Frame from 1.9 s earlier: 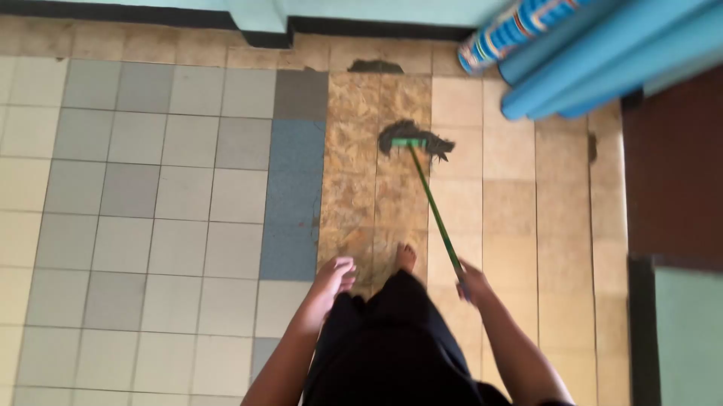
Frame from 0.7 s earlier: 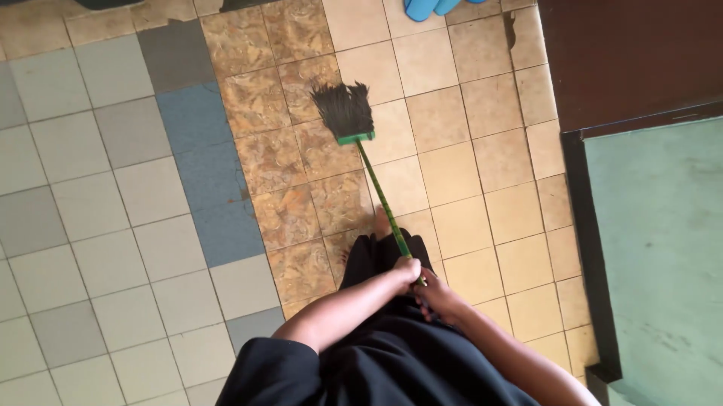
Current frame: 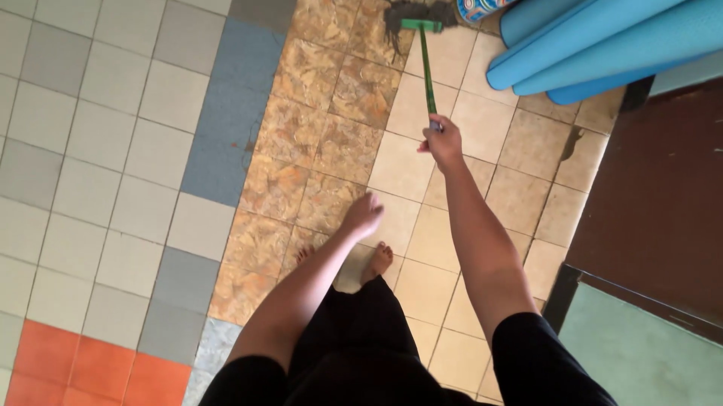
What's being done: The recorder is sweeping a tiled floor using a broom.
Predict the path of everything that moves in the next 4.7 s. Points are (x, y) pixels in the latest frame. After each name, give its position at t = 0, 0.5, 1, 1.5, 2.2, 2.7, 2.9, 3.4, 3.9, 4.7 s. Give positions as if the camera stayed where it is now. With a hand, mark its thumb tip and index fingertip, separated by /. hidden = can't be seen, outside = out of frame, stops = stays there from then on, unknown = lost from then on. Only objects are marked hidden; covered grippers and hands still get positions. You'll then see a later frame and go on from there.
green-handled string mop: (428, 77) (398, 187) (393, 236) (308, 206) (493, 266) (412, 237) (343, 199) (414, 219) (473, 339) (429, 378)
left hand: (382, 208)/(376, 210) (421, 239)/(427, 225) (440, 281)/(435, 282) (343, 220)/(335, 227) (507, 311)/(482, 302) (432, 292)/(429, 287) (366, 243)/(362, 235) (439, 281)/(439, 280) (471, 394)/(458, 384) outside
right hand: (425, 132)/(431, 118) (430, 276)/(433, 276) (433, 323)/(436, 326) (319, 248)/(324, 253) (510, 326)/(509, 332) (451, 308)/(454, 311) (370, 252)/(373, 250) (453, 307)/(446, 317) outside outside

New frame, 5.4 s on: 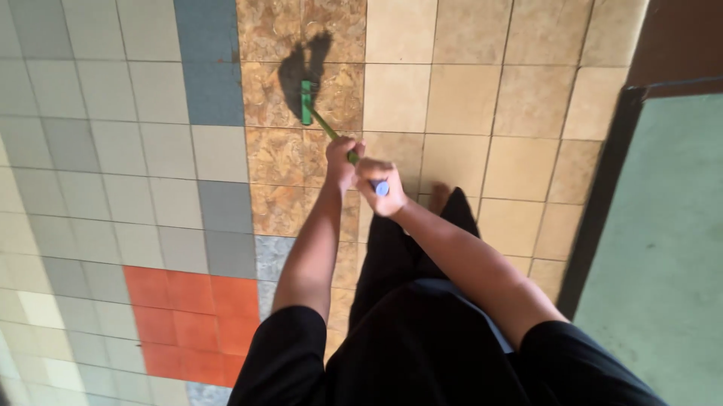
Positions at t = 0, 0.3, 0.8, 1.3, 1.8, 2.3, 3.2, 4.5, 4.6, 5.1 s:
green-handled string mop: (329, 131) (390, 118) (558, 131) (484, 109) (387, 140) (603, 176) (365, 124) (405, 41) (365, 23) (267, 4)
left hand: (358, 142)/(357, 148) (447, 151)/(442, 153) (568, 177)/(551, 176) (500, 149)/(490, 149) (432, 159)/(422, 169) (621, 232)/(597, 230) (406, 151)/(400, 162) (460, 102)/(452, 110) (422, 85)/(420, 87) (324, 52)/(324, 55)
right hand: (359, 181)/(364, 184) (467, 169)/(462, 167) (540, 188)/(545, 193) (449, 181)/(468, 183) (442, 185)/(447, 187) (668, 258)/(680, 270) (389, 195)/(403, 195) (456, 78)/(464, 88) (400, 63)/(408, 68) (297, 47)/(300, 50)

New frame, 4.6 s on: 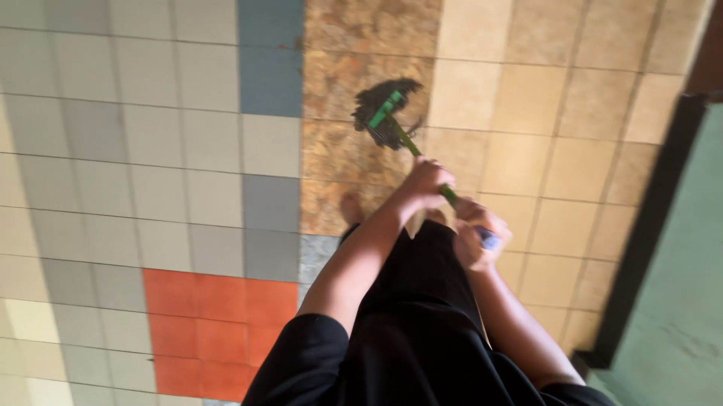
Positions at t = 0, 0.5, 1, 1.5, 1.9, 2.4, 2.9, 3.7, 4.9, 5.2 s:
green-handled string mop: (409, 144) (307, 107) (435, 171) (427, 200) (308, 173) (203, 178) (378, 169) (276, 99) (377, 79) (432, 91)
left hand: (449, 191)/(447, 191) (353, 141)/(353, 145) (484, 225)/(473, 227) (478, 229)/(469, 234) (359, 184)/(356, 191) (267, 186)/(261, 197) (446, 211)/(430, 223) (326, 139)/(321, 138) (431, 119)/(414, 128) (465, 132)/(456, 138)
right hand: (459, 224)/(465, 229) (348, 174)/(353, 181) (499, 269)/(500, 278) (474, 279)/(482, 285) (320, 233)/(332, 235) (241, 225)/(252, 225) (428, 261)/(434, 268) (289, 171)/(296, 172) (370, 137)/(377, 143) (422, 146)/(426, 153)

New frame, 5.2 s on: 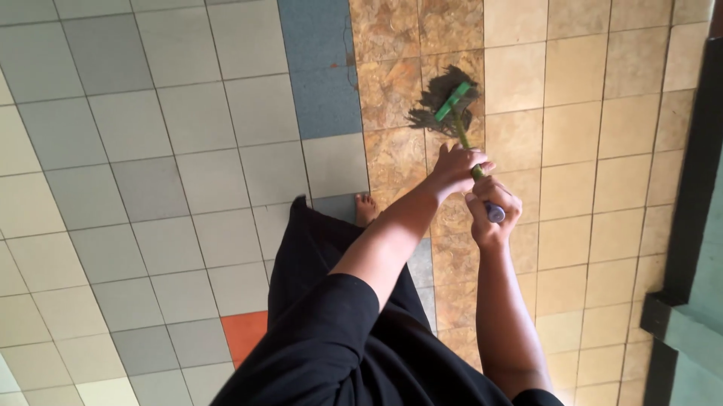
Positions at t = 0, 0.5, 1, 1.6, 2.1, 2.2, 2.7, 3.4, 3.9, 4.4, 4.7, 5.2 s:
green-handled string mop: (463, 136) (349, 128) (116, 170) (297, 201) (420, 213) (402, 210) (206, 207) (144, 210) (363, 237) (267, 174) (132, 174) (144, 164)
left hand: (493, 167)/(482, 171) (390, 147)/(387, 154) (191, 166)/(188, 172) (372, 225)/(359, 221) (463, 240)/(456, 243) (446, 238)/(438, 243) (278, 220)/(277, 223) (219, 214)/(228, 218) (404, 290)/(403, 287) (324, 195)/(324, 199) (199, 178)/(196, 181) (226, 169)/(223, 174)
right hand: (470, 197)/(477, 203) (349, 194)/(360, 194) (156, 201)/(165, 205) (353, 261)/(359, 264) (459, 285)/(463, 291) (432, 292)/(435, 293) (224, 289)/(232, 288) (199, 248)/(199, 249) (402, 350)/(403, 363) (298, 251)/(302, 257) (165, 224)/(164, 226) (197, 213)/(200, 214)

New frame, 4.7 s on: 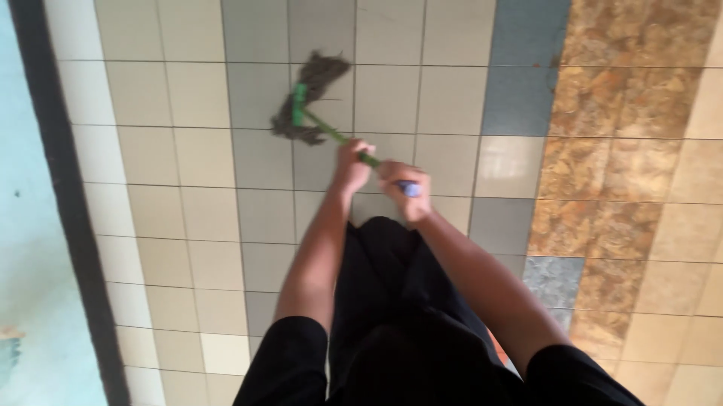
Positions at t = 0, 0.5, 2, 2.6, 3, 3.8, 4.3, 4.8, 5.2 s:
green-handled string mop: (336, 135) (346, 127) (298, 160) (297, 201) (479, 217) (438, 201) (238, 218) (263, 226) (475, 236)
left hand: (370, 149)/(368, 151) (400, 143)/(395, 148) (337, 173)/(338, 175) (350, 201)/(351, 204) (524, 236)/(514, 240) (477, 219)/(474, 220) (295, 215)/(293, 216) (319, 222)/(319, 221) (536, 261)/(527, 263)
right hand: (385, 185)/(389, 187) (422, 179)/(431, 179) (324, 231)/(333, 230) (370, 248)/(377, 249) (577, 297)/(576, 299) (484, 279)/(495, 282) (279, 281)/(282, 280) (325, 269)/(329, 270) (591, 342)/(593, 348)

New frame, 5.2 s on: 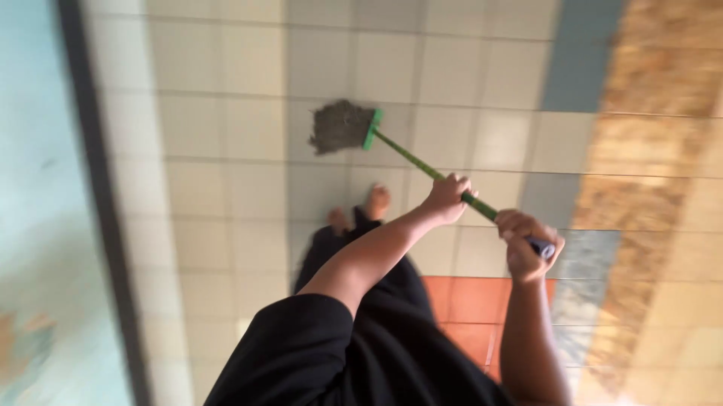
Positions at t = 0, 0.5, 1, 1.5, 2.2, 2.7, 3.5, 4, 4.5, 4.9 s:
green-handled string mop: (423, 166) (502, 163) (352, 102) (141, 91) (362, 109) (474, 132) (122, 137) (172, 138) (336, 159) (216, 98)
left hand: (473, 198)/(465, 200) (531, 200)/(525, 202) (402, 126)/(397, 133) (211, 107)/(210, 106) (417, 129)/(416, 137) (497, 152)/(493, 157) (189, 146)/(189, 146) (255, 150)/(258, 152) (392, 194)/(389, 200) (291, 130)/(292, 130)
right hand: (513, 237)/(513, 240) (583, 232)/(590, 243) (399, 155)/(404, 152) (158, 125)/(163, 120) (459, 162)/(462, 161) (484, 166)/(491, 169) (147, 192)/(153, 199) (238, 176)/(238, 173) (389, 226)/(398, 231) (247, 152)/(251, 149)

